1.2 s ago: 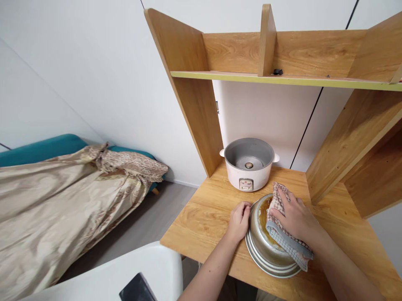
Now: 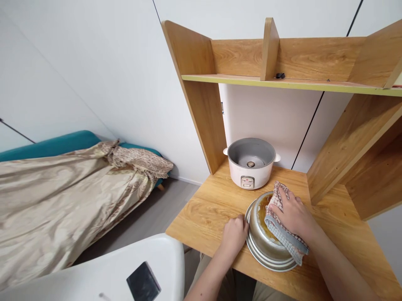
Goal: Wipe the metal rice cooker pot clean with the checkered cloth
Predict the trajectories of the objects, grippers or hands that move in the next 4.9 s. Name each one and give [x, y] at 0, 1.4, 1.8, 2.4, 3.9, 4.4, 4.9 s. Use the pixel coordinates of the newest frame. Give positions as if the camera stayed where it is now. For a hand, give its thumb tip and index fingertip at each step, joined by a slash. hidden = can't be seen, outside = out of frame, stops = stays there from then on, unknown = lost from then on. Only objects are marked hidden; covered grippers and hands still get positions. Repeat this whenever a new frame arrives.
metal rice cooker inner pot: [269, 231] [263, 222] [263, 220] [256, 215] [264, 218] stops
checkered cloth with blue trim: [284, 224] hidden hidden [280, 227] [270, 237] stops
left hand: [250, 225]/[244, 221] [256, 233]/[261, 235] [260, 248]/[264, 247] [260, 250]/[253, 259] [244, 263]/[252, 248] [260, 244]/[256, 251] [269, 253]/[258, 247]

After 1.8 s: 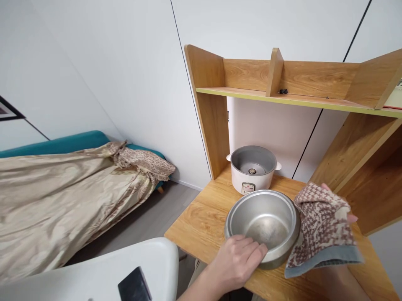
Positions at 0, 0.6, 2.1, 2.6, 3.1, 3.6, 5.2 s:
metal rice cooker inner pot: [263, 227] [256, 222] [264, 226] stops
checkered cloth with blue trim: hidden [279, 236] [269, 247] [271, 247] [270, 250] [269, 252] [269, 253]
left hand: [259, 255]/[263, 255] [258, 258]/[251, 269] [242, 272]/[251, 256] [259, 253]/[255, 260] [267, 262]/[256, 256] [267, 268]/[255, 261] [262, 250]/[255, 259]

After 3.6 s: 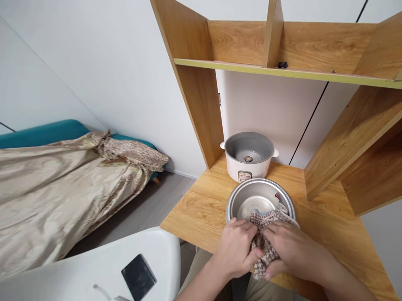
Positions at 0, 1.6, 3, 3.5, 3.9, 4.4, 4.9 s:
left hand: [264, 255]/[252, 247] [259, 236]/[253, 245] [264, 238]/[253, 246] [262, 237]/[253, 245] [259, 236]/[252, 244] [257, 237]/[251, 244] [254, 240]/[251, 246]
right hand: [259, 281]/[263, 247] [251, 283]/[258, 263] [258, 278]/[256, 269] [256, 284]/[254, 268] [254, 283]/[251, 266] [257, 285]/[256, 265] [257, 285]/[260, 263]

